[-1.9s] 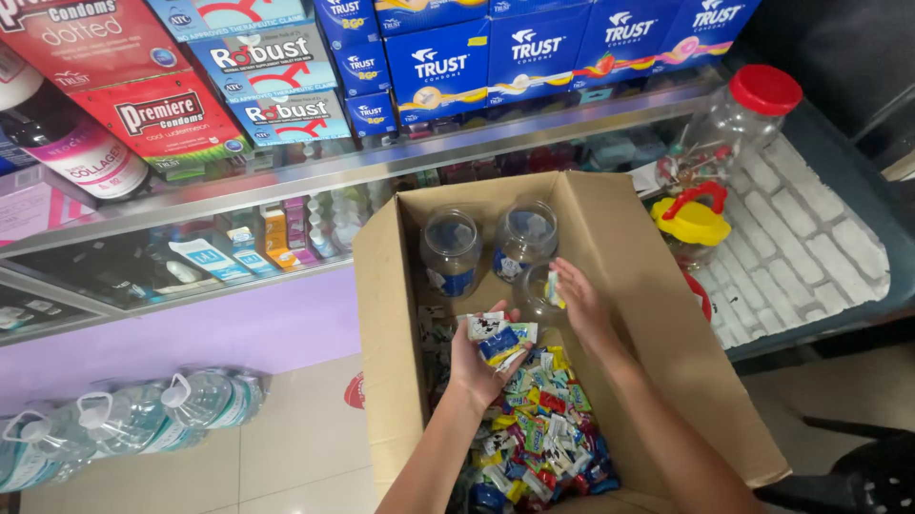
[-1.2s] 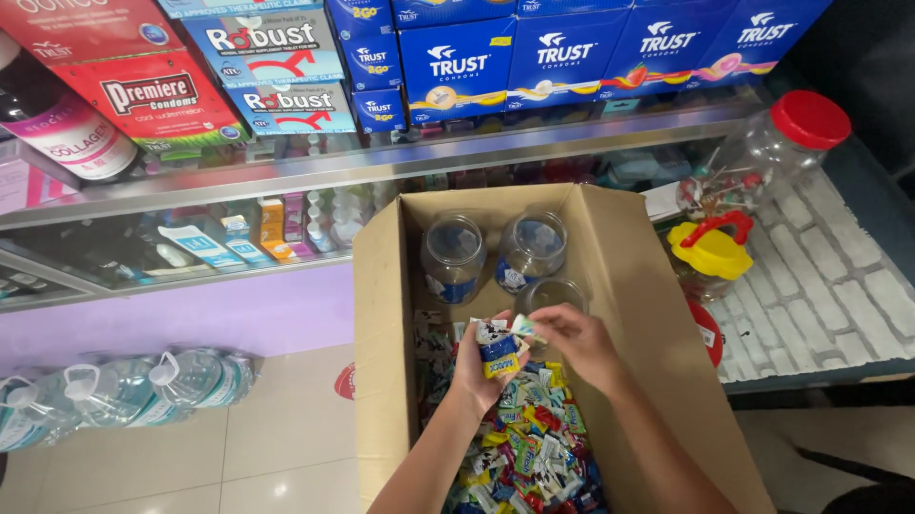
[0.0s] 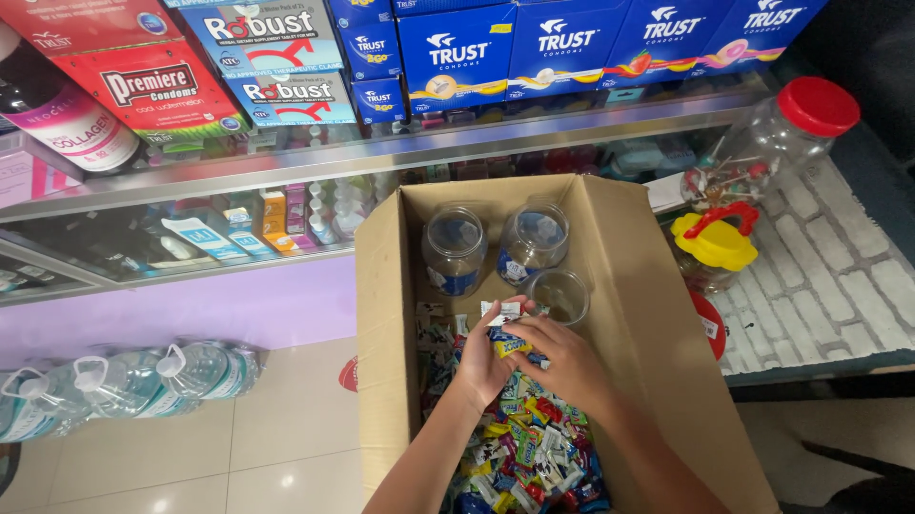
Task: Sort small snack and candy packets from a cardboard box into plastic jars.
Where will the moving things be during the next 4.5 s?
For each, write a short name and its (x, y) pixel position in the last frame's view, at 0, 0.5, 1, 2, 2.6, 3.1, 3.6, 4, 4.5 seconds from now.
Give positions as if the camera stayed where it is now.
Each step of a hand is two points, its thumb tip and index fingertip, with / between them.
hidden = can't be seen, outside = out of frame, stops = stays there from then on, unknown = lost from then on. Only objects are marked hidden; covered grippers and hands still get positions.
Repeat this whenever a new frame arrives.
handful of candy packets: (505, 330) (506, 326) (510, 331) (512, 323) (501, 312) (503, 319) (510, 301) (553, 288) hidden
left hand: (494, 301)/(523, 298) (493, 308)/(521, 295) (493, 312)/(519, 298) (497, 305)/(514, 290) (502, 306)/(500, 303) (490, 303)/(511, 291) (505, 302)/(514, 290) (559, 285)/(556, 276) (512, 328)/(520, 317)
right hand: (514, 356)/(507, 325) (515, 357)/(508, 332) (551, 321)/(551, 298) (525, 335)/(535, 310) (545, 236)/(549, 220) (531, 302)/(529, 295) (575, 264)/(571, 261) (587, 272)/(580, 270) (529, 379)/(534, 380)

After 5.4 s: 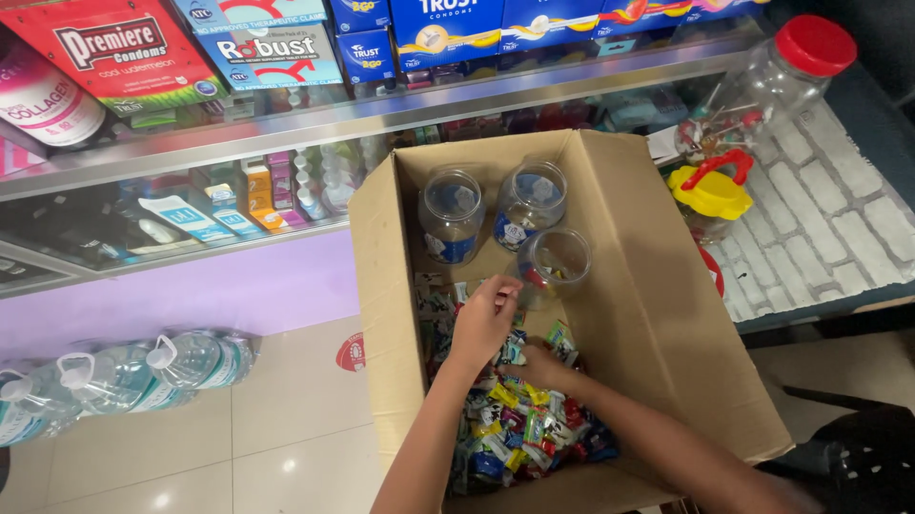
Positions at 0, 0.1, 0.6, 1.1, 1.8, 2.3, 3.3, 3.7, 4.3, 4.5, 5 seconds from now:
handful of candy packets: hidden hidden (550, 310) (529, 338) (514, 339) (514, 339) (505, 331) stops
green V-Fresh packet: hidden hidden (523, 324) (504, 347) (495, 351) (496, 348) (480, 343) stops
yellow candy packet: hidden hidden (541, 361) (530, 374) (527, 371) (528, 370) (514, 360) stops
left hand: (515, 294)/(516, 286) (510, 288)/(510, 280) (499, 306)/(531, 299) (490, 319)/(524, 312) (481, 327)/(520, 307) (484, 325)/(510, 317) (469, 319)/(502, 302) (468, 314)/(497, 299) (476, 313)/(505, 302) stops
right hand: (501, 372)/(524, 360) (499, 370)/(526, 363) (527, 307)/(527, 298) (517, 343)/(507, 320) (605, 292)/(556, 291) (520, 346)/(529, 321) (562, 159)/(555, 161) (518, 334)/(512, 303) (508, 338)/(509, 320) (513, 325)/(517, 315) (556, 256)/(565, 232)

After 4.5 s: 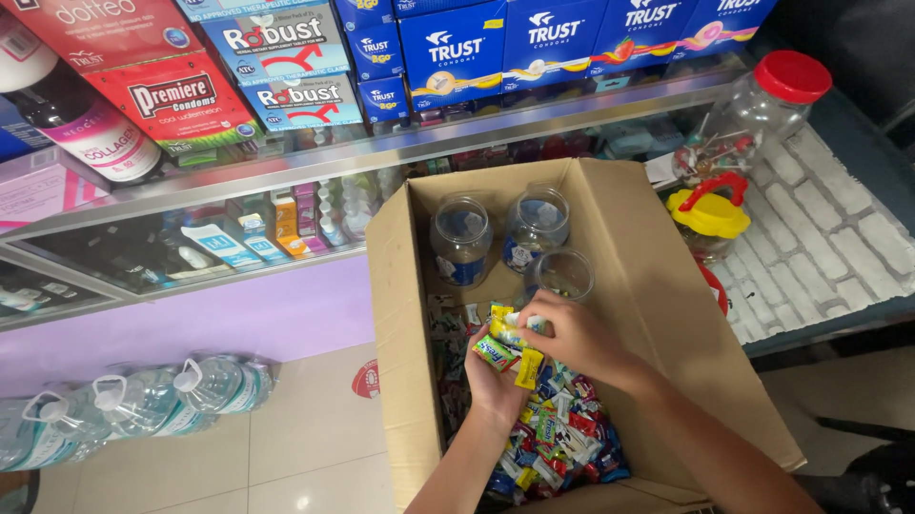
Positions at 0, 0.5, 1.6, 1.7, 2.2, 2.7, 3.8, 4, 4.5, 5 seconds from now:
yellow candy packet: (529, 368) (529, 369) (552, 323) (547, 323) (590, 268) hidden hidden hidden hidden hidden
left hand: (485, 326)/(513, 316) (485, 328)/(515, 313) (487, 327)/(519, 313) (491, 327)/(523, 314) (485, 326)/(514, 312) (483, 326)/(511, 312) (491, 323)/(519, 316) (489, 325)/(511, 317) (491, 328)/(516, 315) (507, 329)/(535, 322)
right hand: (520, 335)/(525, 326) (560, 272)/(568, 250) (543, 337)/(539, 315) (537, 338)/(536, 324) (578, 272)/(586, 261) (538, 300)/(541, 290) (522, 338)/(527, 329) (538, 317)/(535, 313) (560, 270)/(568, 250) (535, 321)/(533, 313)

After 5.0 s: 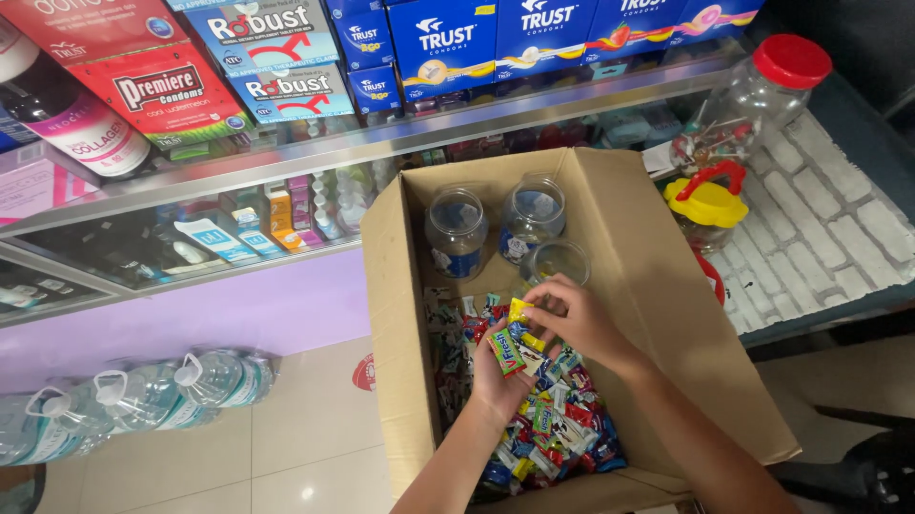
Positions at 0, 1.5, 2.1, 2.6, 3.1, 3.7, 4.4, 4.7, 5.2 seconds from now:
handful of candy packets: (520, 336) (515, 353) (507, 347) (509, 352) (506, 348) (502, 355) (495, 355) stops
green V-Fresh packet: (506, 348) (497, 354) (488, 350) (489, 350) (490, 347) (482, 353) (508, 358) (518, 356) (577, 288)
left hand: (502, 321)/(530, 314) (491, 326)/(518, 305) (480, 322)/(508, 297) (482, 323)/(508, 301) (473, 323)/(494, 303) (468, 325)/(492, 302) (493, 336)/(512, 329) (487, 349)/(500, 338) (463, 346)/(480, 327)
right hand: (529, 313)/(528, 305) (570, 264)/(570, 249) (528, 337)/(525, 325) (559, 289)/(556, 288) (539, 321)/(536, 329) (546, 311)/(543, 310) (511, 373)/(501, 334) (511, 372)/(511, 352) (587, 288)/(580, 277)

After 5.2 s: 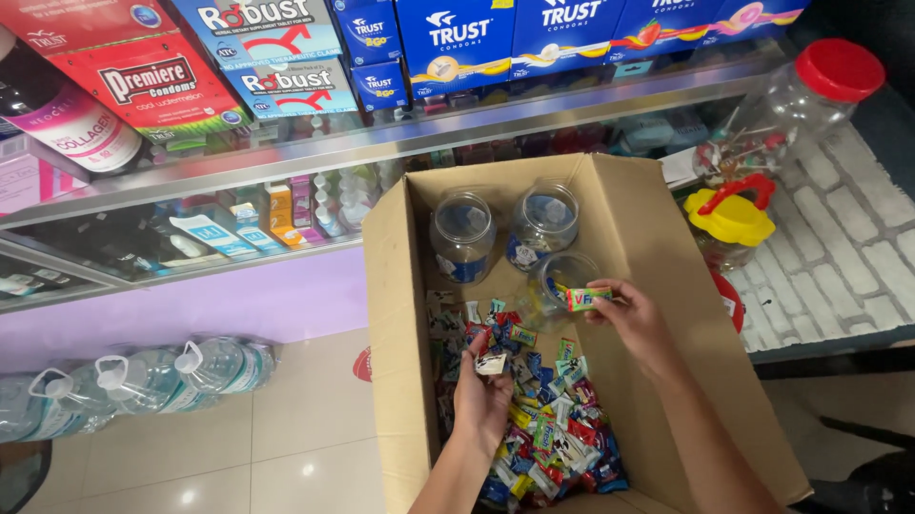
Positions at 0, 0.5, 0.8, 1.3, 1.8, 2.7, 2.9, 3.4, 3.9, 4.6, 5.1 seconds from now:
handful of candy packets: (490, 364) (493, 345) (495, 339) (532, 321) (551, 231) hidden hidden hidden hidden hidden hidden
green V-Fresh packet: (588, 298) (581, 268) hidden hidden hidden hidden hidden hidden hidden hidden hidden
handful of candy packets: hidden hidden hidden hidden hidden hidden hidden (487, 347) (558, 369) (500, 385) (510, 373)
red candy packet: hidden hidden hidden hidden hidden hidden hidden hidden (591, 355) (518, 406) (534, 398)
left hand: (465, 354)/(483, 335) (476, 342)/(480, 330) (495, 345)/(482, 323) (518, 325)/(514, 304) (473, 325)/(472, 303) (459, 320)/(461, 304) (471, 317)/(475, 304) (477, 315)/(483, 310) (514, 337)/(546, 339) (506, 358)/(534, 375) (512, 352)/(539, 362)
right hand: (598, 300)/(591, 287) (597, 259)/(588, 254) (581, 269)/(576, 262) (545, 318)/(539, 314) (568, 236)/(568, 229) (457, 378)/(463, 336) (465, 403)/(465, 356) (488, 376)/(488, 357) (567, 355)/(574, 347) (503, 398)/(523, 393) (531, 397)/(538, 381)

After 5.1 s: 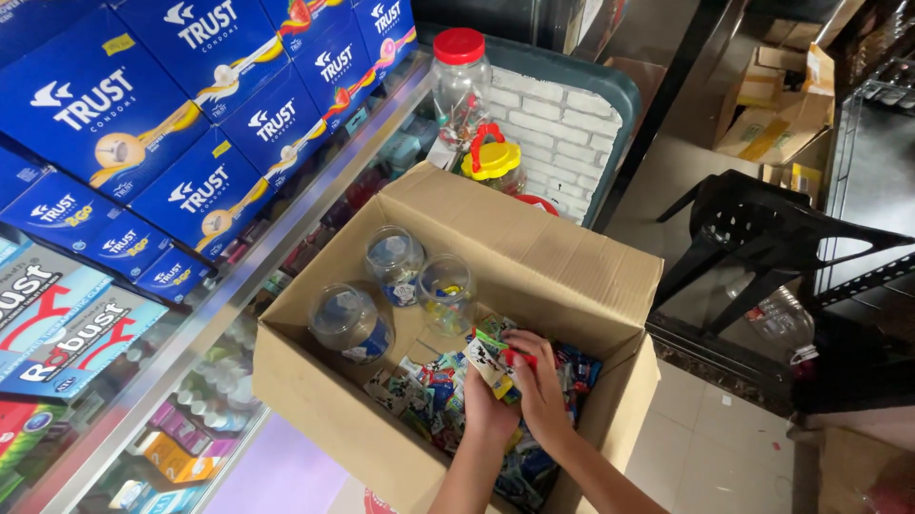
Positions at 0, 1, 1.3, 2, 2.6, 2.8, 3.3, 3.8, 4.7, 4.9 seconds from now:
handful of candy packets: (490, 363) (451, 364) (441, 359) (420, 331) (392, 305) (376, 288) (347, 269) (364, 280) (348, 266) (351, 267)
red candy packet: (518, 358) (518, 358) (520, 366) (514, 340) (499, 333) (502, 337) (491, 335) (476, 326) (409, 293) (388, 284)
small green candy packet: hidden (488, 376) (488, 379) (483, 355) (477, 346) (487, 353) (493, 360) (467, 353) (401, 320) (363, 315)
left hand: (478, 350)/(499, 338) (438, 342)/(454, 336) (430, 339)/(445, 335) (409, 312)/(427, 308) (387, 282)/(400, 285) (368, 267)/(381, 266) (346, 250)/(354, 249) (360, 261)/(374, 260) (344, 248)/(354, 245) (344, 251)/(355, 246)
right hand: (516, 360)/(509, 347) (536, 360)/(511, 340) (537, 369)/(513, 349) (532, 337)/(503, 313) (516, 329)/(492, 311) (521, 330)/(495, 317) (504, 332)/(480, 323) (484, 325)/(464, 300) (425, 291)/(404, 290) (404, 280)/(383, 275)

